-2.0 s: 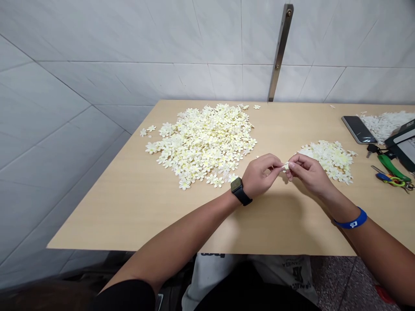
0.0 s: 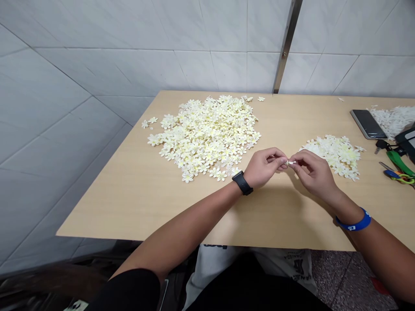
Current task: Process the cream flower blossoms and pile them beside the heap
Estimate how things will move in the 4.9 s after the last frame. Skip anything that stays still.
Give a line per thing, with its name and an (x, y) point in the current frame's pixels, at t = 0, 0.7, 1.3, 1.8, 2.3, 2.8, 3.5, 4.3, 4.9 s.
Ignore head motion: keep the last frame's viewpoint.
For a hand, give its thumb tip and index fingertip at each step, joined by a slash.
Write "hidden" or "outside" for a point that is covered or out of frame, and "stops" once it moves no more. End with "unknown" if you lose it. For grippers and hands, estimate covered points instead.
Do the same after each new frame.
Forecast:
left hand: (293, 159)/(287, 163) (290, 160)/(290, 155) (293, 168)/(296, 168) (283, 155)/(293, 154) (287, 159)/(290, 158) (285, 158)/(293, 157) (281, 161)/(296, 159) (286, 160)/(288, 157) (286, 162)/(287, 163)
right hand: (291, 164)/(288, 165) (290, 159)/(292, 155) (289, 163)/(289, 163) (289, 161)/(290, 157) (287, 160)/(289, 162) (288, 160)/(292, 169) (290, 158)/(293, 171) (288, 158)/(289, 169) (286, 163)/(290, 164)

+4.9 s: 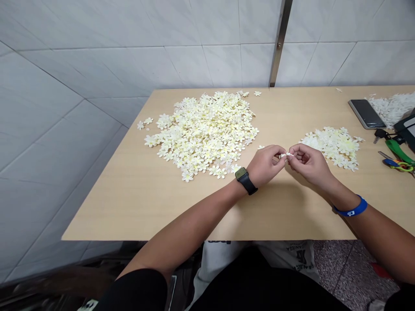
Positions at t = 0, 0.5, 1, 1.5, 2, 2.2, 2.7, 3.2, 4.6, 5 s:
left hand: (285, 156)/(286, 158) (284, 159)/(288, 157) (289, 148)/(285, 150) (286, 157)/(284, 155) (292, 152)/(285, 155) (290, 151)/(285, 152) (288, 145)/(284, 152) (289, 149)/(284, 152) (291, 153)/(287, 156) (293, 153)/(287, 156)
right hand: (285, 157)/(289, 158) (289, 159)/(295, 163) (288, 149)/(292, 153) (288, 154)/(288, 155) (287, 153)/(288, 156) (288, 152)/(290, 154) (293, 154)/(290, 154) stops

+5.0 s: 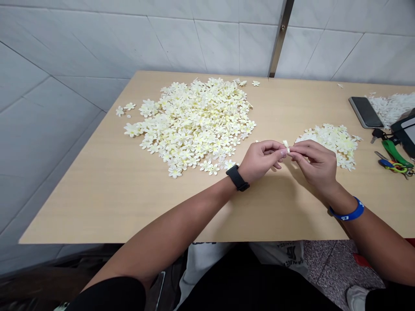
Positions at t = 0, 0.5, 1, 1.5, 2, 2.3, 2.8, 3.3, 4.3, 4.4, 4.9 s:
left hand: (292, 151)/(286, 153) (293, 151)/(287, 153) (290, 149)/(283, 152) (291, 150)/(285, 154) (291, 150)/(285, 154) (290, 151)/(286, 154) (288, 152)/(284, 155) (289, 151)/(284, 155) (290, 153)/(284, 155) (290, 154)/(285, 155) (281, 149)/(279, 152)
right hand: (292, 151)/(286, 153) (292, 151)/(285, 153) (290, 150)/(285, 147) (289, 153)/(285, 152) (289, 153)/(286, 153) (289, 153)/(285, 153) (288, 153)/(284, 154) (289, 154)/(283, 155) (289, 154)/(285, 154) (291, 154)/(286, 155) (305, 140)/(301, 143)

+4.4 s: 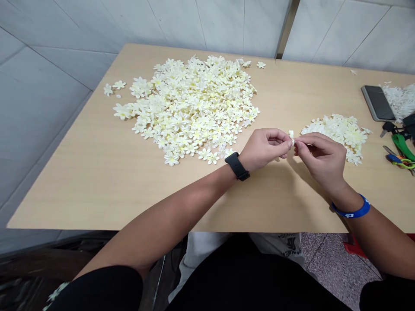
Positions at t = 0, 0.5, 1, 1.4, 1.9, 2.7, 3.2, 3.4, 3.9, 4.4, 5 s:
left hand: (297, 145)/(291, 145) (287, 140)/(284, 142) (290, 136)/(284, 141) (294, 139)/(290, 144) (296, 140)/(291, 144) (297, 142)/(290, 145) (299, 145)/(294, 146) (298, 146)/(292, 147) (302, 143)/(293, 145) (296, 142)/(292, 144) (303, 143)/(294, 144)
right hand: (297, 145)/(292, 146) (314, 130)/(309, 134) (297, 140)/(293, 137) (295, 142)/(289, 142) (296, 143)/(289, 143) (294, 144)/(290, 144) (293, 146)/(293, 144) (293, 147)/(292, 145) (296, 145)/(289, 146) (294, 146)/(289, 144) (299, 143)/(294, 144)

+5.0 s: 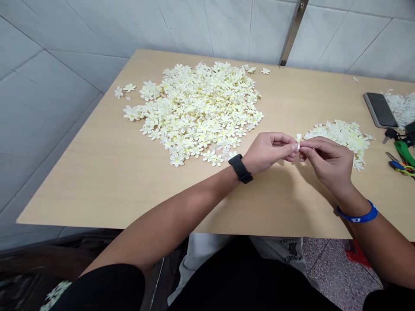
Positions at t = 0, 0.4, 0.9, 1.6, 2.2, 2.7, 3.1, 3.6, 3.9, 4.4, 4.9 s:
stack of cream flower blossoms: (299, 141) (300, 141) (299, 142) (288, 135) (293, 140) (296, 140) (297, 141) (294, 138) (290, 136) (294, 139) (296, 141)
left hand: (307, 147)/(298, 148) (308, 149)/(298, 149) (302, 150)/(297, 151) (290, 141)/(286, 142) (297, 145)/(292, 147) (300, 147)/(295, 148) (301, 148)/(294, 149) (294, 145)/(290, 146) (292, 141)/(286, 143) (299, 144)/(293, 147) (303, 146)/(295, 147)
right hand: (302, 148)/(297, 149) (302, 148)/(297, 149) (298, 152)/(295, 149) (342, 124)/(337, 125) (297, 147)/(291, 148) (299, 148)/(295, 149) (298, 149)/(295, 150) (313, 138)/(311, 144) (341, 128)/(333, 125) (297, 147)/(292, 148) (297, 149)/(294, 147)

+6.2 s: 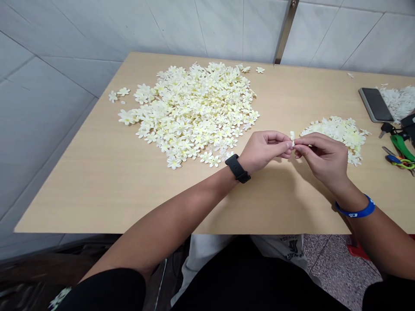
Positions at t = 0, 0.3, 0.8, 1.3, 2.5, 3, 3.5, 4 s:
stack of cream flower blossoms: (292, 138) (292, 139) (291, 136) (290, 135) (293, 138) (293, 139) (296, 138) (285, 130)
left hand: (301, 144)/(292, 146) (299, 145)/(291, 146) (296, 144)/(289, 143) (296, 142)/(288, 145) (300, 144)/(293, 147) (299, 144)/(295, 148) (293, 143)/(291, 147) (285, 137)/(281, 140)
right hand: (296, 145)/(292, 145) (294, 146)/(291, 145) (292, 148)/(289, 143) (292, 147)/(288, 140) (294, 145)/(293, 146) (293, 147)/(292, 147) (303, 139)/(300, 143) (316, 126)/(316, 130)

